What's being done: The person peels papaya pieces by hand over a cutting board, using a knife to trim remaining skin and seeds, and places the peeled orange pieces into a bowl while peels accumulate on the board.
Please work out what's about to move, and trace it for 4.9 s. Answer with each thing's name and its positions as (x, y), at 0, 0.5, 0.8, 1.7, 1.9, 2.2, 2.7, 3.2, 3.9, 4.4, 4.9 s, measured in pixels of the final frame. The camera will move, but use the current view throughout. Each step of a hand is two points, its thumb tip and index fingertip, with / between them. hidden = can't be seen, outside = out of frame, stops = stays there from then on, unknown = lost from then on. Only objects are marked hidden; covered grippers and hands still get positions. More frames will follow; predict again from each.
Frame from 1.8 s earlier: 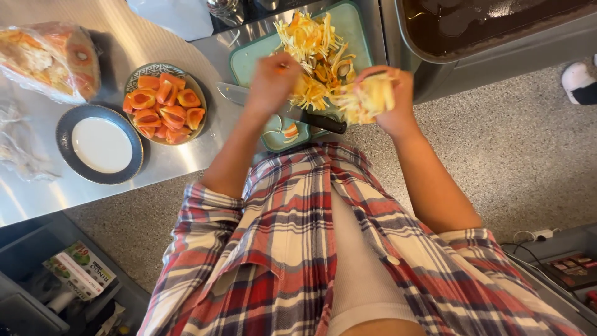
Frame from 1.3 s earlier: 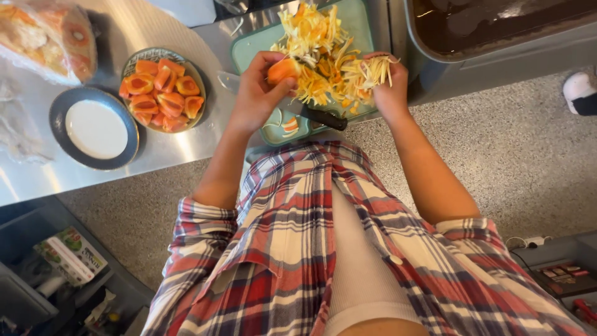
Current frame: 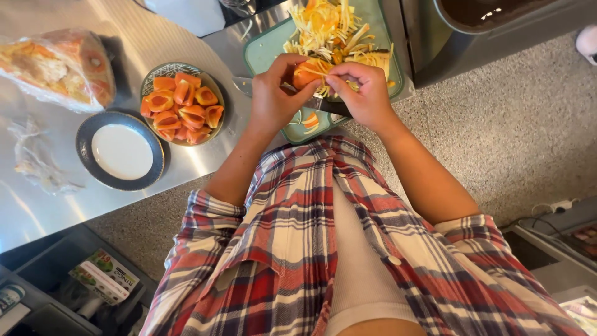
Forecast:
large black-handled knife: (308, 102) (308, 102) (308, 102) (308, 67) (329, 23) (333, 8) (406, 10) outside (383, 4) (380, 15) (359, 18)
orange fruit pod: (309, 74) (292, 65) (291, 73) (233, 68) (233, 59) (281, 61) (306, 49) (320, 34) (339, 50) (335, 51) (324, 47)
left hand: (318, 83)/(303, 59) (299, 70)/(286, 52) (276, 65)/(289, 71) (199, 54)/(236, 60) (196, 47)/(236, 53) (272, 48)/(282, 58) (299, 37)/(311, 48) (317, 19)/(328, 22) (335, 50)/(343, 37) (331, 53)/(340, 35) (324, 49)/(327, 29)
right hand: (328, 80)/(327, 79) (346, 57)/(348, 58) (360, 37)/(368, 30) (352, 92)/(345, 66) (356, 81)/(356, 65) (339, 78)/(340, 72) (371, 75)/(371, 73) (360, 69)/(360, 70) (358, 75)/(357, 69) (358, 80)/(358, 79) (347, 86)/(349, 78)

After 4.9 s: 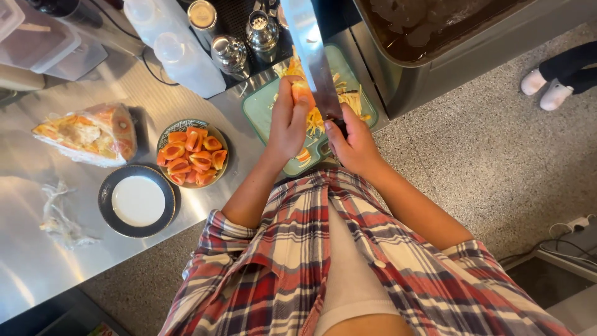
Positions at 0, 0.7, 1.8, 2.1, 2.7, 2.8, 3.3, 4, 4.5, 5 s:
large black-handled knife: (319, 71) (309, 89) (309, 89) (299, 131) (297, 142) stops
orange fruit pod: (302, 96) (295, 97) (241, 88) (283, 99) (308, 110) (312, 112) (320, 108) (322, 112) (317, 113) (309, 120)
left hand: (302, 98)/(303, 83) (297, 97)/(299, 87) (239, 90)/(241, 71) (279, 102)/(275, 83) (307, 119)/(306, 96) (309, 120)/(310, 97) (313, 117)/(311, 92) (314, 122)/(314, 95) (314, 126)/(309, 93) (305, 128)/(305, 104)
right hand: (326, 125)/(327, 119) (317, 137)/(316, 125) (341, 129)/(347, 116) (324, 147)/(333, 132) (326, 135)/(330, 120) (331, 123)/(327, 107) (326, 114)/(322, 99) (325, 117)/(320, 103) (320, 120)/(318, 106) (314, 126)/(309, 110)

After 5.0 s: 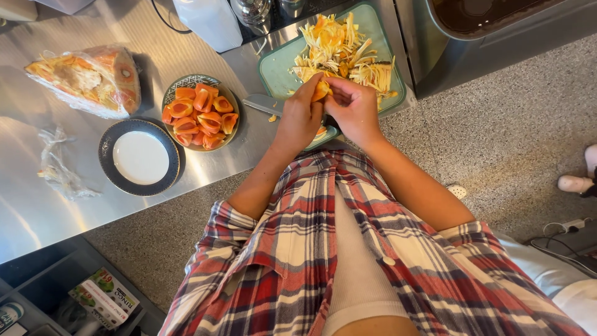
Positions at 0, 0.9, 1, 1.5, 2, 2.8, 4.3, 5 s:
orange fruit pod: (322, 91) (315, 94) (314, 90) (315, 93) (313, 91) (310, 90) (310, 85) (314, 88)
brown fruit seed: hidden (318, 101) (318, 100) (318, 97) (319, 95) (331, 85) (344, 62) (344, 62)
left hand: (316, 100)/(319, 72) (312, 105)/(318, 89) (313, 100)/(315, 84) (313, 101)/(315, 88) (317, 100)/(315, 89) (308, 95)/(307, 85) (313, 92)/(305, 80) (315, 94)/(311, 82)
right hand: (326, 98)/(323, 78) (324, 100)/(317, 83) (321, 97)/(319, 76) (319, 105)/(320, 88) (319, 105)/(322, 89) (331, 86)/(328, 89) (319, 100)/(317, 87) (327, 91)/(325, 89)

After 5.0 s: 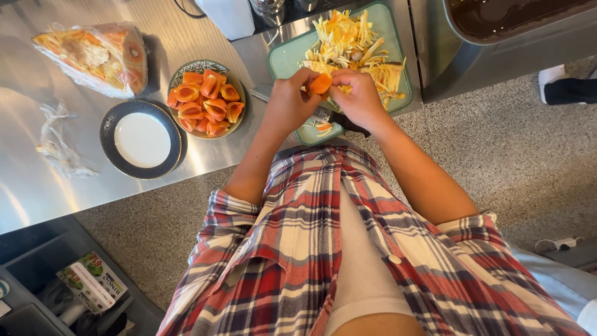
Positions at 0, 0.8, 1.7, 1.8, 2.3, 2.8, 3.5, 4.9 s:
large black-handled knife: (317, 113) (317, 113) (317, 113) (317, 113) (317, 113) (300, 118) (301, 117) (288, 120)
orange fruit pod: (320, 84) (313, 83) (307, 90) (313, 92) (316, 88) (272, 115) (265, 104) (269, 112)
left hand: (321, 90)/(318, 78) (307, 82)/(311, 74) (302, 95)/(312, 74) (311, 90)/(317, 76) (313, 105)/(318, 65) (273, 117)/(268, 101) (266, 105)/(257, 98) (271, 110)/(262, 109)
right hand: (332, 88)/(330, 86) (341, 93)/(338, 92) (359, 76)/(368, 74) (356, 77)/(367, 68) (327, 94)/(325, 76) (337, 143)/(334, 120) (338, 155)/(339, 132) (311, 169)/(314, 143)

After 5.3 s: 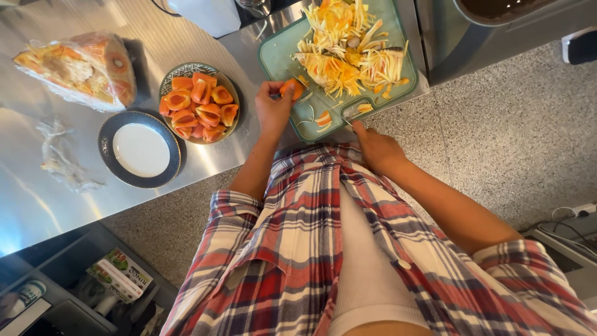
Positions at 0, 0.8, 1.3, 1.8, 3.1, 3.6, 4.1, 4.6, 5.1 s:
large black-handled knife: (326, 105) (353, 82) (360, 82) stops
orange fruit pod: (292, 90) (271, 98) (198, 106) (206, 94) (268, 80) stops
stringy yellow fruit chunk with rind: (382, 67) (382, 67) (382, 67) (382, 67) (424, 41) (437, 37) (431, 30) (413, 29) (409, 30)
left hand: (290, 85)/(283, 85) (263, 101)/(250, 83) (220, 101)/(200, 80) (220, 95)/(207, 74) (349, 64)/(343, 47) (423, 54)/(411, 10) (407, 43)/(394, 27) (388, 49)/(393, 39) (387, 52)/(392, 45)
right hand: (360, 146)/(357, 127) (388, 106)/(389, 92) (325, 104)/(323, 99) (328, 110)/(326, 105) (440, 31)/(442, 26) (450, 27)/(436, 28) (421, 59)/(442, 1) (418, 57)/(433, 5) (421, 56)/(410, 35)

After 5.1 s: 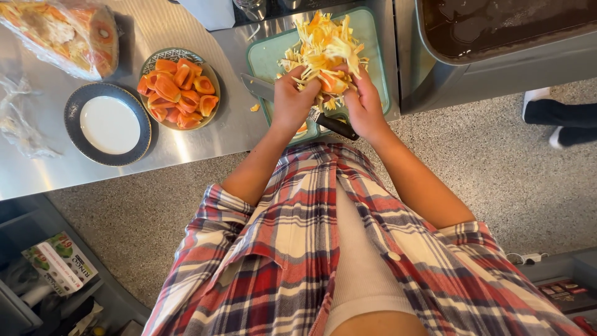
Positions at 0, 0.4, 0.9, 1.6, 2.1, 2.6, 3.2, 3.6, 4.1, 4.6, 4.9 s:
stringy yellow fruit chunk with rind: (332, 65) (338, 70) (335, 70) (335, 70) (333, 62) (340, 88) (335, 86) (344, 95) (346, 95) (337, 91) (334, 86)
left hand: (317, 81)/(323, 76) (327, 88)/(322, 73) (325, 77)/(324, 70) (328, 78)/(327, 76) (327, 81)/(321, 72) (330, 91)/(335, 69) (335, 101)/(332, 77) (344, 107)/(346, 82) (343, 104)/(340, 77) (333, 89)/(333, 70) (332, 86)/(336, 73)
right hand: (346, 90)/(337, 70) (332, 87)/(344, 70) (342, 74)/(344, 77) (356, 61)/(340, 73) (331, 84)/(341, 64) (343, 94)/(348, 86) (335, 96)/(335, 77) (345, 97)/(341, 83) (357, 87)/(356, 93) (356, 80)/(341, 73) (342, 94)/(337, 74)

